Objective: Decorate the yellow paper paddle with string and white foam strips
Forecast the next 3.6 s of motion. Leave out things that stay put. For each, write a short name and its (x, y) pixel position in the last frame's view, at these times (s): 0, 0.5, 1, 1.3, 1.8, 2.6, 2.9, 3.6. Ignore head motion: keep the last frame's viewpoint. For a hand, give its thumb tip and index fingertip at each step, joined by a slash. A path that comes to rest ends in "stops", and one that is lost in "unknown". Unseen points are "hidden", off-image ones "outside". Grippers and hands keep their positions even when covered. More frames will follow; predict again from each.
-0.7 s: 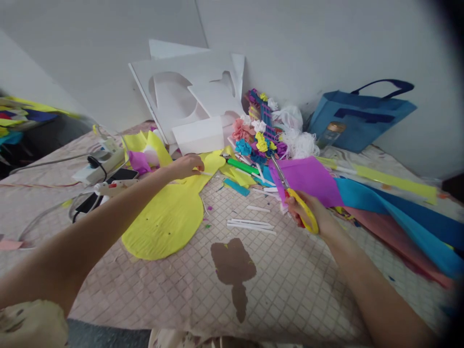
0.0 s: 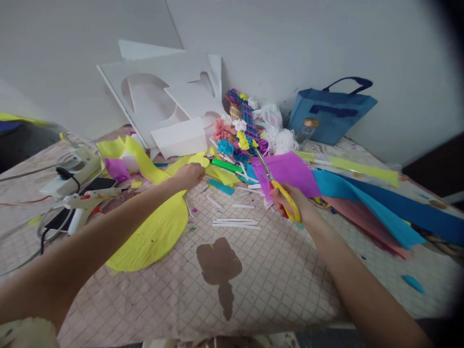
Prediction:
yellow and red scissors: (276, 185) (278, 185) (276, 186) (277, 184) (284, 181) (289, 179) (287, 179) (279, 182)
white foam strip: hidden hidden hidden hidden hidden (245, 170) (251, 179) hidden
left hand: (202, 179)/(204, 179) (240, 205)/(241, 204) (237, 203)/(243, 200) (231, 196)/(240, 197) (243, 190)/(245, 189) (242, 187)/(244, 190) (243, 190)/(239, 192) (178, 172)/(177, 175)
right hand: (265, 187)/(273, 193) (265, 185)/(276, 192) (264, 186)/(276, 193) (263, 184)/(277, 192) (272, 180)/(279, 189) (279, 177)/(285, 187) (274, 180)/(283, 188) (277, 185)/(274, 193)

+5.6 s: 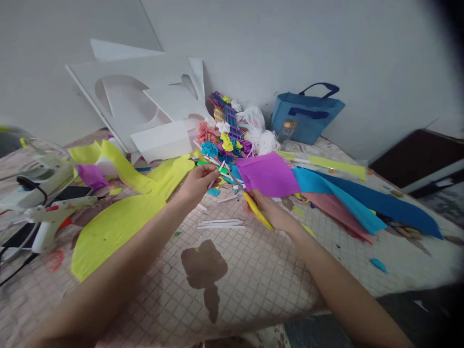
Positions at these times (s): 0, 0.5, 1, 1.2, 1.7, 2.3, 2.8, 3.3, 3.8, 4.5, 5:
yellow and red scissors: hidden (246, 200) (246, 199) (247, 199) (250, 193) (254, 190) (255, 190) (260, 184) (269, 178) (265, 180) (245, 201)
white foam strip: (219, 169) (220, 169) (221, 171) (221, 171) (209, 194) (205, 199) (223, 209) (217, 214) stops
white foam strip: (221, 221) (221, 221) (221, 221) (221, 221) (221, 221) (221, 221) (221, 221) (221, 221) (221, 221) (228, 221) (210, 179)
left hand: (221, 172)/(216, 172) (223, 176)/(218, 171) (223, 175)/(216, 171) (225, 176)/(217, 171) (211, 197)/(216, 198) (198, 202)/(208, 201) (213, 214)/(218, 213) (205, 220)/(207, 221) (200, 221)/(206, 224) (221, 217)/(222, 223) (206, 188)/(204, 183)

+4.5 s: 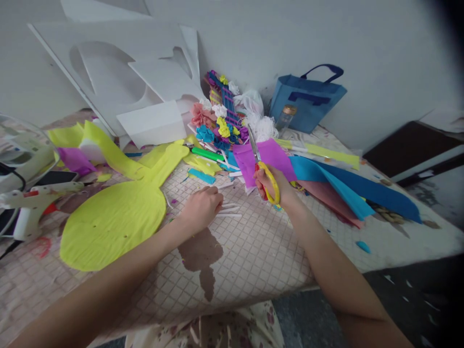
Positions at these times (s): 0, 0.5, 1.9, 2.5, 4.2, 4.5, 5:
yellow and red scissors: (262, 166) (241, 188) (238, 191) (240, 189) hidden (238, 190) (240, 187)
white foam strip: (223, 208) (204, 163) (205, 168) (206, 168) (152, 187) (195, 158) (209, 159)
left hand: (217, 204)/(217, 210) (200, 173)/(199, 169) (206, 175)/(206, 174) (204, 177)/(203, 174) (150, 188)/(150, 190) (191, 167)/(189, 168) (205, 165)/(204, 166)
right hand: (255, 166)/(257, 176) (238, 198)/(243, 191) (236, 201)/(240, 195) (236, 200)/(243, 197) unknown

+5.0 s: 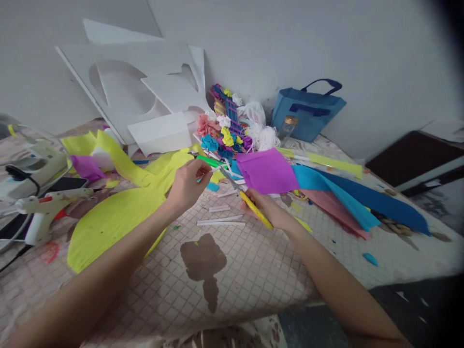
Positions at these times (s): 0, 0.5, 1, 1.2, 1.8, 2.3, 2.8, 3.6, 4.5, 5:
yellow and red scissors: (244, 196) (252, 187) (258, 183) (258, 182) (259, 182) (258, 182) (256, 187) (244, 200) (255, 188) (256, 187)
white foam strip: (216, 169) (222, 180) (231, 212) (229, 212) (222, 214) stops
white foam strip: (220, 219) (220, 219) (220, 219) (220, 219) (220, 219) (230, 221) (226, 194) (216, 177) (218, 189) (229, 209)
left hand: (210, 174)/(209, 175) (215, 185)/(215, 186) (221, 219)/(224, 220) (221, 222)/(223, 223) (218, 210)/(221, 212) (222, 223)/(224, 221) (217, 201)/(213, 202) (213, 187)/(208, 189) (211, 198)/(209, 197) (217, 213)/(220, 210)
right hand: (239, 207)/(245, 204) (242, 194)/(252, 197) (246, 189)/(257, 193) (246, 190)/(257, 192) (248, 188)/(259, 192) (248, 190)/(259, 192) (249, 197)/(256, 193) (240, 209)/(246, 206) (250, 194)/(258, 192) (250, 193)/(260, 191)

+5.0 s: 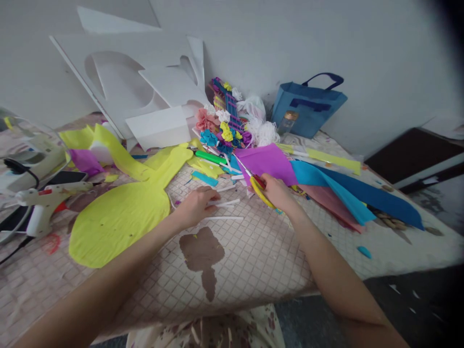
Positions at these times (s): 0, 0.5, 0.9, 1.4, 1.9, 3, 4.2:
yellow and red scissors: (254, 182) (255, 181) (257, 179) (243, 187) (238, 188) (241, 185) (245, 186)
white foam strip: (227, 203) (218, 214) (218, 214) (218, 214) hidden hidden hidden
white foam strip: (223, 218) (223, 218) (223, 218) (223, 218) (223, 218) (217, 214) (210, 207)
left hand: (215, 207)/(219, 204) (218, 187)/(221, 187) (226, 175)/(229, 176) (210, 188)/(213, 189) (212, 214)/(216, 209) (203, 212)/(211, 212) (198, 207)/(210, 204)
right hand: (248, 188)/(258, 186) (250, 187)/(259, 186) (251, 185)/(261, 184) (242, 192)/(249, 187) (239, 195)/(243, 188) (243, 191)/(246, 180) (246, 191)/(249, 183)

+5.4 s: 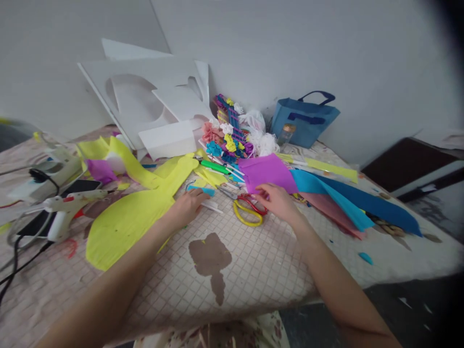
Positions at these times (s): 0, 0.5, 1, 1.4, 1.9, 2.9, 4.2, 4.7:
yellow and red scissors: (241, 204) (241, 204) (241, 204) (239, 203) (233, 192) (220, 188) stops
long pink paper strip: (334, 214) (334, 214) (334, 214) (334, 214) (334, 214) (314, 198) (363, 143) (343, 112)
white foam strip: (212, 207) (211, 207) (212, 206) (212, 204) (211, 204) (227, 216) (224, 212) hidden
left hand: (197, 205)/(210, 201) (198, 205)/(208, 201) (198, 206)/(207, 202) (198, 204)/(208, 199) (198, 204)/(208, 201) (210, 215)/(222, 213) (208, 212)/(219, 209) (200, 197)/(208, 195)
right hand: (253, 195)/(254, 192) (257, 194)/(258, 190) (273, 187)/(272, 187) (244, 210)/(246, 198) (241, 201)/(244, 190) (310, 201)/(309, 196) (351, 134)/(361, 136) (358, 102)/(349, 113)

